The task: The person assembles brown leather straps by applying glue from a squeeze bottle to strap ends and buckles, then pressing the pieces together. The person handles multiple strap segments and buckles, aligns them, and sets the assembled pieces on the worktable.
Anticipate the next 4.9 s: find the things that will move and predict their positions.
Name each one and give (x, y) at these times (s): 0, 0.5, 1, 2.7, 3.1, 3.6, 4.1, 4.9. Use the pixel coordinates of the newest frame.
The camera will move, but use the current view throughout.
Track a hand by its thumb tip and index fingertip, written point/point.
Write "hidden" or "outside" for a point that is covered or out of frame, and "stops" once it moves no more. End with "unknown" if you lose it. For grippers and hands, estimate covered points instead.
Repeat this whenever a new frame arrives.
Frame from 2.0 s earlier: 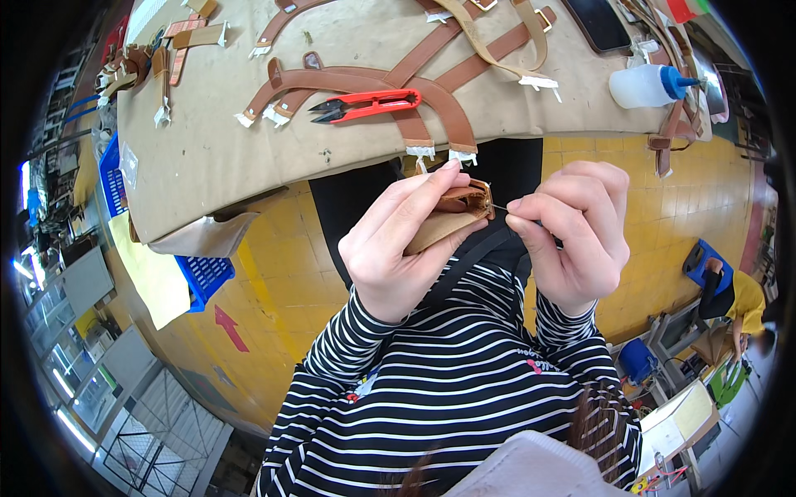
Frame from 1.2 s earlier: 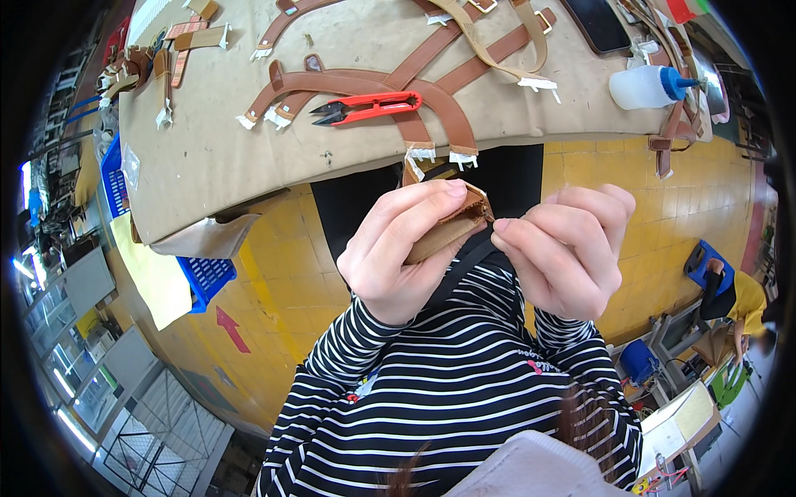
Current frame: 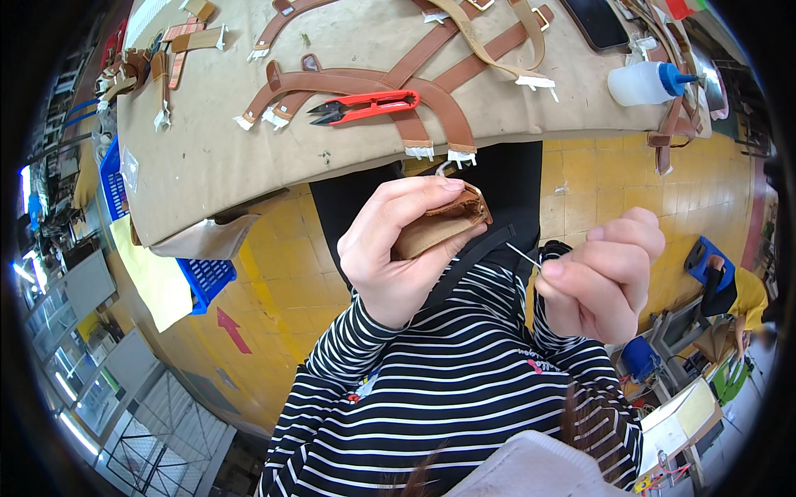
brown leather strap with gold buckle: (448, 221) (433, 215) (436, 200) (444, 216) (445, 208) (448, 186) (451, 202) (443, 221)
needle with blue hub: (526, 257) (591, 111) (583, 109) stops
translucent glue bottle with blue nozzle: (644, 83) (644, 83) (644, 83) (602, 284) (592, 287) (583, 281) (568, 318) (577, 334)
left hand: (468, 225)/(449, 184) (461, 223)/(438, 180) (461, 201)/(444, 163) (449, 210)/(439, 183) (448, 203)/(440, 175) (448, 198)/(439, 177) (453, 206)/(444, 185) (447, 217)/(437, 197)
right hand: (513, 284)/(540, 264) (587, 121)/(595, 115) (587, 112)/(624, 101) (574, 347)/(678, 271) (548, 345)/(668, 282) (539, 336)/(655, 252) (507, 377)/(583, 292) (512, 397)/(614, 317)

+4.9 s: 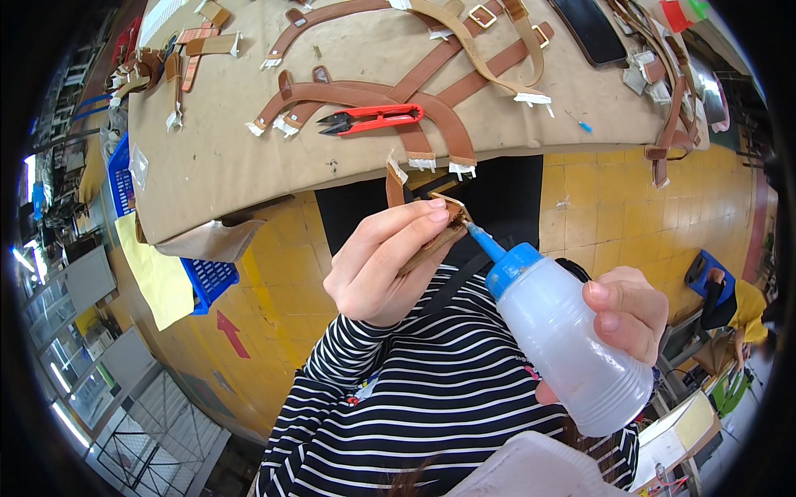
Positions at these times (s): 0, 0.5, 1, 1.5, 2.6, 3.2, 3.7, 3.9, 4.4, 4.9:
brown leather strap with gold buckle: (443, 229) (446, 226) (447, 224) (449, 225) (449, 227) (462, 231) (472, 235) (474, 240) (450, 245) (448, 225)
translucent glue bottle with blue nozzle: (565, 332) (564, 328) (565, 324) (568, 323) (573, 320) (610, 248) (611, 219) (603, 208) (580, 180) (682, 171)
right hand: (505, 397)/(600, 315) (504, 384)/(588, 306) (506, 382)/(592, 303) (505, 378)/(592, 300) (516, 375)/(599, 297) (642, 309)/(628, 185) (665, 235)/(633, 163) (658, 207)/(624, 149) (628, 135)/(553, 133) (702, 164)/(663, 132)

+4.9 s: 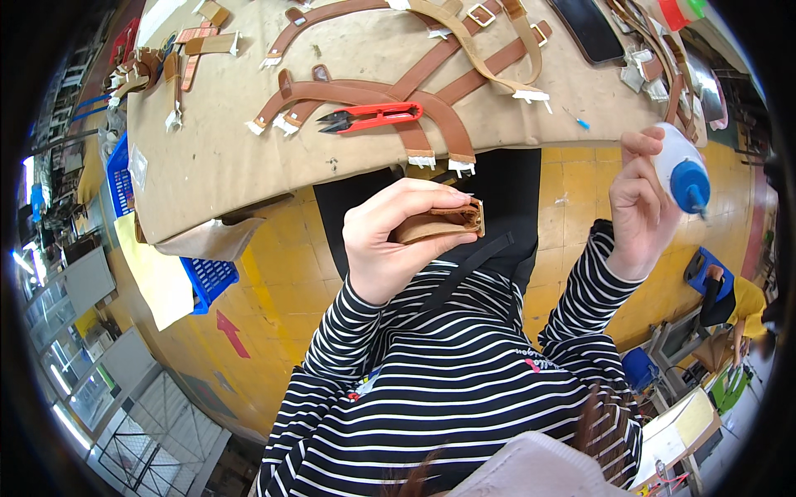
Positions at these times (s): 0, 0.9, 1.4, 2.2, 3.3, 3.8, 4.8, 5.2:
brown leather strap with gold buckle: (448, 221) (448, 225) (449, 227) (446, 230) (447, 230) (448, 230) (431, 206) (434, 187)
translucent glue bottle with blue nozzle: (679, 168) (595, 302) (583, 301) (568, 328) (576, 321) (605, 214) (685, 133) (657, 88)
left hand: (465, 236)/(457, 198) (459, 229)/(449, 192) (462, 228)/(453, 191) (458, 229)/(446, 199) (460, 230)/(449, 201) (462, 231)/(449, 201) (452, 214)/(440, 171) (458, 199)/(433, 130)
right hand: (699, 161)/(660, 129) (590, 381)/(624, 274) (554, 389)/(622, 264) (510, 407)/(609, 304) (545, 390)/(615, 287) (667, 242)/(618, 163) (666, 134)/(644, 105) (646, 98)/(619, 72)

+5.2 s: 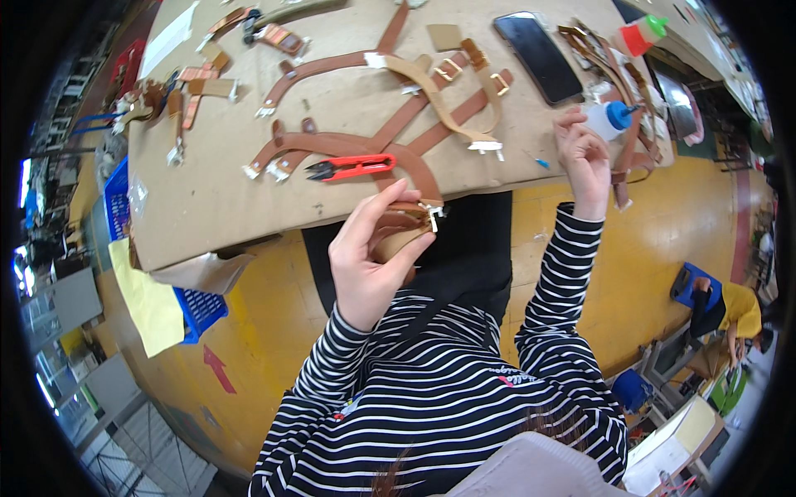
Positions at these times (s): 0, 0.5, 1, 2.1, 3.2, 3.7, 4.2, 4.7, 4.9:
brown leather strap with gold buckle: (404, 229) (394, 230) (395, 240) (400, 243) (400, 248) (404, 252) stops
needle with blue hub: (537, 159) (537, 159) (538, 161) (431, 245) (444, 254) (439, 250) (426, 260) (425, 262) (439, 255)
left hand: (425, 238)/(402, 180) (423, 238)/(384, 167) (418, 248)/(375, 172) (416, 256)/(402, 208) (416, 265)/(401, 215) (419, 266)/(408, 220) (429, 266)/(383, 203) (431, 268)/(376, 222) (435, 271)/(382, 223)
right hand: (606, 129)/(579, 109) (571, 168)/(567, 159) (539, 175)/(545, 167) (452, 266)/(441, 246) (465, 269)/(467, 254) (457, 257)/(457, 246) (419, 281)/(432, 263) (413, 284)/(433, 273) (435, 270)/(455, 258)

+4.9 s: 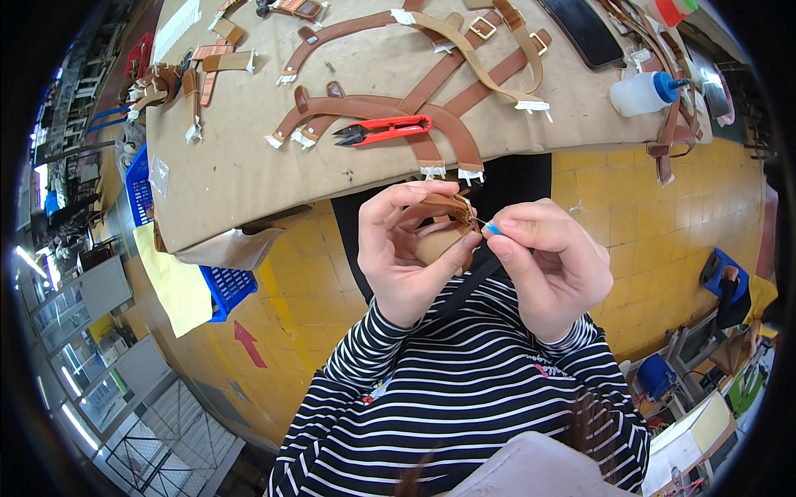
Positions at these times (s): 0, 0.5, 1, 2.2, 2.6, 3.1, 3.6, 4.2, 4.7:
brown leather strap with gold buckle: (444, 224) (442, 225) (442, 224) (440, 215) (443, 205) (451, 200) (456, 197) (448, 196) (439, 196)
needle with blue hub: (484, 224) (464, 234) (459, 232) (458, 219) (509, 228) (574, 111) stops
translucent glue bottle with blue nozzle: (645, 93) (645, 93) (645, 93) (645, 93) (645, 93) (645, 93) (644, 93) (656, 236) (571, 247)
left hand: (478, 242)/(421, 188) (473, 238)/(414, 189) (474, 240)/(417, 191) (468, 223)/(416, 185) (472, 215)/(419, 167) (467, 211)/(422, 145) (478, 203)/(449, 177) (479, 205)/(436, 155) (469, 202)/(413, 161)
right hand: (480, 240)/(504, 228) (450, 263)/(469, 249) (444, 262)/(463, 247) (438, 251)/(456, 238) (488, 271)/(524, 253) (574, 122)/(576, 114) (605, 97)/(648, 99) (682, 326)/(707, 198) (574, 340)/(633, 231)

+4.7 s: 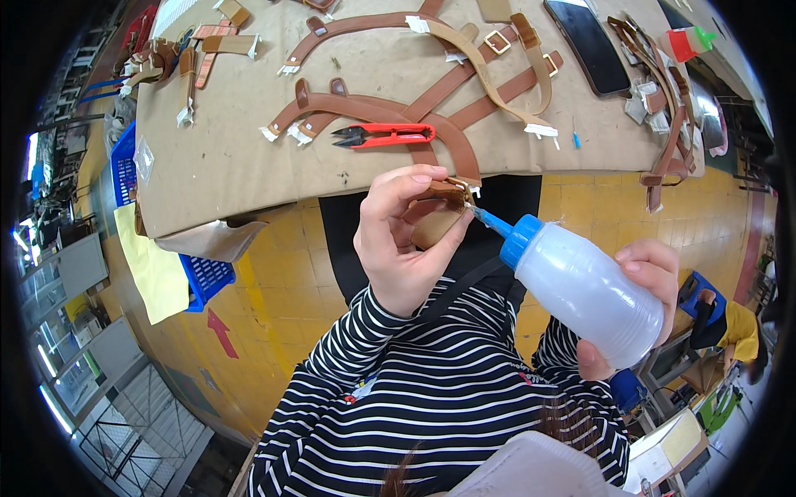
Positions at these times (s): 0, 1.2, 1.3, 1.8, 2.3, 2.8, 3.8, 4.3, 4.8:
brown leather strap with gold buckle: (440, 211) (419, 220) (417, 220) (408, 215) (406, 214) (404, 218) (395, 215) (398, 212) (407, 214)
translucent glue bottle with blue nozzle: (577, 285) (561, 307) (553, 315) (514, 326) (503, 329) (498, 333) (480, 336) (553, 300) (578, 256)
left hand: (468, 219)/(420, 174) (452, 228)/(381, 193) (449, 226)/(376, 193) (442, 222)/(367, 186) (441, 222)/(359, 188) (440, 227)/(355, 193) (434, 214)/(357, 207) (431, 219)/(371, 188) (430, 226)/(385, 175)
right hand: (561, 362)/(627, 265) (507, 366)/(594, 276) (495, 365)/(586, 290) (458, 356)/(550, 329) (493, 349)/(517, 343) (489, 349)/(517, 349) (473, 352)/(491, 343) (488, 340)/(571, 260) (546, 330)/(589, 208)

